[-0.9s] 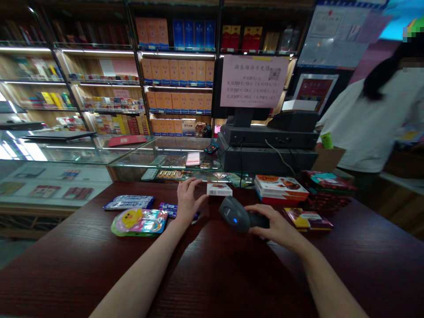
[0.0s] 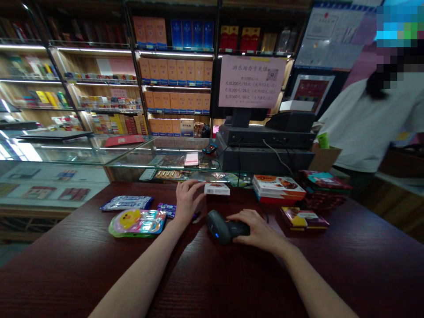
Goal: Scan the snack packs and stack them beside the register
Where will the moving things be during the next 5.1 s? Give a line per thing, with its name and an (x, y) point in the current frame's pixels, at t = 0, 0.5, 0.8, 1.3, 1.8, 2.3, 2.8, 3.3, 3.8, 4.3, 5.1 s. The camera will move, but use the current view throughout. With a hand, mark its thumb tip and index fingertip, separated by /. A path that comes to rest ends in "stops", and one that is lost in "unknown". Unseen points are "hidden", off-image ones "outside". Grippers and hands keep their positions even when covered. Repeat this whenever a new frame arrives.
white and orange snack box: (217, 188) (213, 188) (214, 190) (223, 198) (221, 197) (221, 195) (222, 194) (228, 188) (249, 184) (273, 184) (280, 184)
left hand: (203, 193)/(203, 184) (199, 192)/(203, 186) (198, 192)/(202, 188) (204, 196)/(207, 192) (199, 193)/(203, 185) (205, 199)/(197, 180) (205, 203)/(196, 181) (209, 200)/(201, 177) (228, 195)/(221, 170) (252, 194)/(245, 170) (265, 191)/(255, 172)
right hand: (234, 241)/(228, 221) (231, 244)/(225, 220) (240, 212)/(235, 204) (248, 205)/(244, 192) (245, 205)/(241, 193) (246, 203)/(242, 192) (249, 201)/(245, 191) (260, 199)/(256, 186) (284, 200)/(277, 186) (307, 202)/(300, 187) (308, 199)/(304, 187)

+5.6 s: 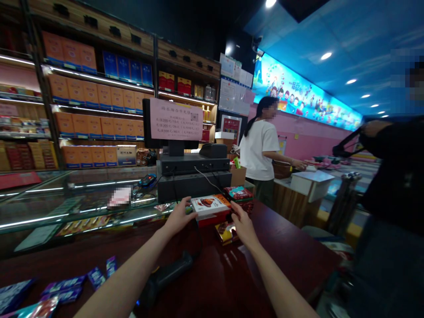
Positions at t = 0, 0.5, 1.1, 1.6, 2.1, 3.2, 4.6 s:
left hand: (196, 213)/(191, 198) (195, 211)/(193, 198) (196, 210)/(194, 198) (196, 211)/(193, 199) (195, 211)/(194, 199) (172, 223)/(174, 211) (90, 264)/(99, 251)
right hand: (233, 215)/(230, 202) (231, 214)/(228, 199) (230, 212)/(227, 198) (230, 211)/(227, 198) (230, 212)/(226, 198) (215, 218)/(211, 204) (165, 244)/(157, 236)

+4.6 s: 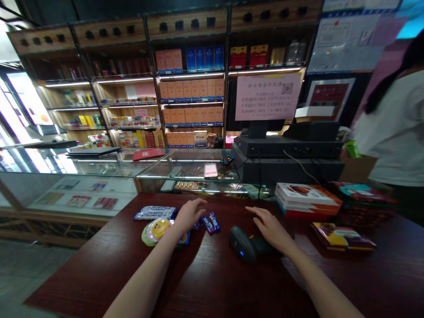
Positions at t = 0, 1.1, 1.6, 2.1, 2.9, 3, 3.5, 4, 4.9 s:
long blue and white packet: (155, 215) (155, 215) (150, 217) (155, 214) (188, 207) (192, 206) (199, 207) (209, 207) (238, 208)
long blue and white packet: (158, 209) (158, 209) (151, 211) (156, 208) (184, 201) (189, 200) (186, 199) (191, 200) (191, 200)
left hand: (204, 211)/(207, 204) (190, 210)/(183, 203) (189, 211)/(181, 206) (189, 206)/(183, 205) unknown
right hand: (255, 218)/(245, 208) (257, 221)/(246, 214) (258, 220)/(246, 214) (257, 219)/(246, 214) (258, 219)/(247, 213) (258, 219)/(248, 214) (258, 219)/(248, 215) (252, 215)/(243, 207) (257, 206)/(256, 204)

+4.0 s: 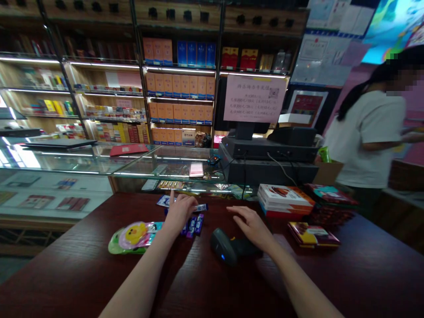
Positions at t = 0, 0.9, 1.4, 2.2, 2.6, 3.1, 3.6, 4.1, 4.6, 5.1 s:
long blue and white packet: (193, 208) (221, 208) (225, 206) (226, 204) (227, 207) (229, 207) (228, 207) (225, 207) (218, 203) (207, 195)
left hand: (195, 207)/(197, 207) (216, 213)/(217, 203) (209, 208)/(211, 199) (206, 204)/(207, 204) (208, 208)/(208, 194) (212, 215)/(214, 201) (209, 210)/(211, 201) (207, 208)/(210, 200) (202, 206)/(205, 198) (193, 201)/(194, 193)
right hand: (235, 216)/(226, 209) (240, 207)/(239, 205) (246, 205)/(246, 203) (245, 206)/(242, 204) (245, 205)/(244, 211) (247, 203)/(245, 208) (244, 205)/(242, 209) (240, 213)/(237, 207) (245, 217)/(242, 206) (247, 265)/(231, 233)

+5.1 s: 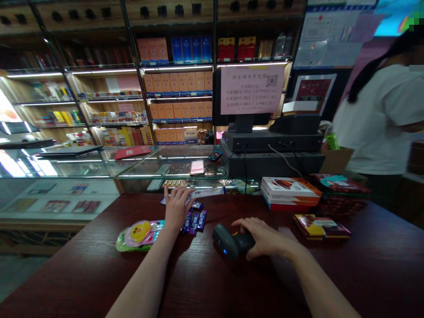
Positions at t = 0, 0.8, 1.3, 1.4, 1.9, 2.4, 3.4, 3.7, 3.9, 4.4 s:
black barcode scanner: (234, 242) (229, 222) (230, 218) (230, 217) (228, 226) (219, 241) stops
long blue and white packet: (204, 192) (200, 193) (200, 192) (200, 192) (200, 192) (203, 191) (223, 202) (224, 204) stops
left hand: (194, 198)/(194, 190) (191, 197)/(192, 190) (190, 197)/(190, 189) (190, 197)/(190, 189) (190, 197)/(190, 189) (191, 197)/(191, 188) (209, 203)/(211, 195) stops
right hand: (251, 259)/(233, 228) (238, 234)/(230, 217) (238, 230)/(231, 215) (238, 231)/(232, 215) (238, 239)/(230, 223) (231, 257)/(222, 236) (244, 203)/(240, 200) (243, 203)/(240, 203) (244, 202)/(242, 203) (247, 201)/(247, 201)

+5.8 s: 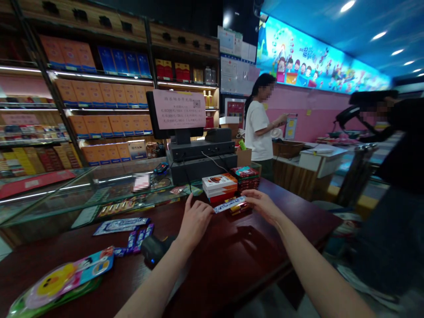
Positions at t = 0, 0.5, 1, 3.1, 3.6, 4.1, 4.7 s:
long blue and white packet: (229, 205) (247, 219) (244, 216) stops
maroon and yellow snack packs: (238, 208) (238, 208) (238, 208) (234, 191) (219, 174) stops
left hand: (210, 213)/(213, 214) (229, 224)/(230, 227) (227, 223)/(230, 225) (223, 203)/(223, 188) (210, 182)/(210, 173) stops
right hand: (244, 199)/(243, 194) (260, 213)/(257, 206) (258, 211)/(253, 206) (248, 196)/(237, 188) (232, 179)/(223, 177) (227, 175)/(225, 176) (222, 176)/(224, 174)

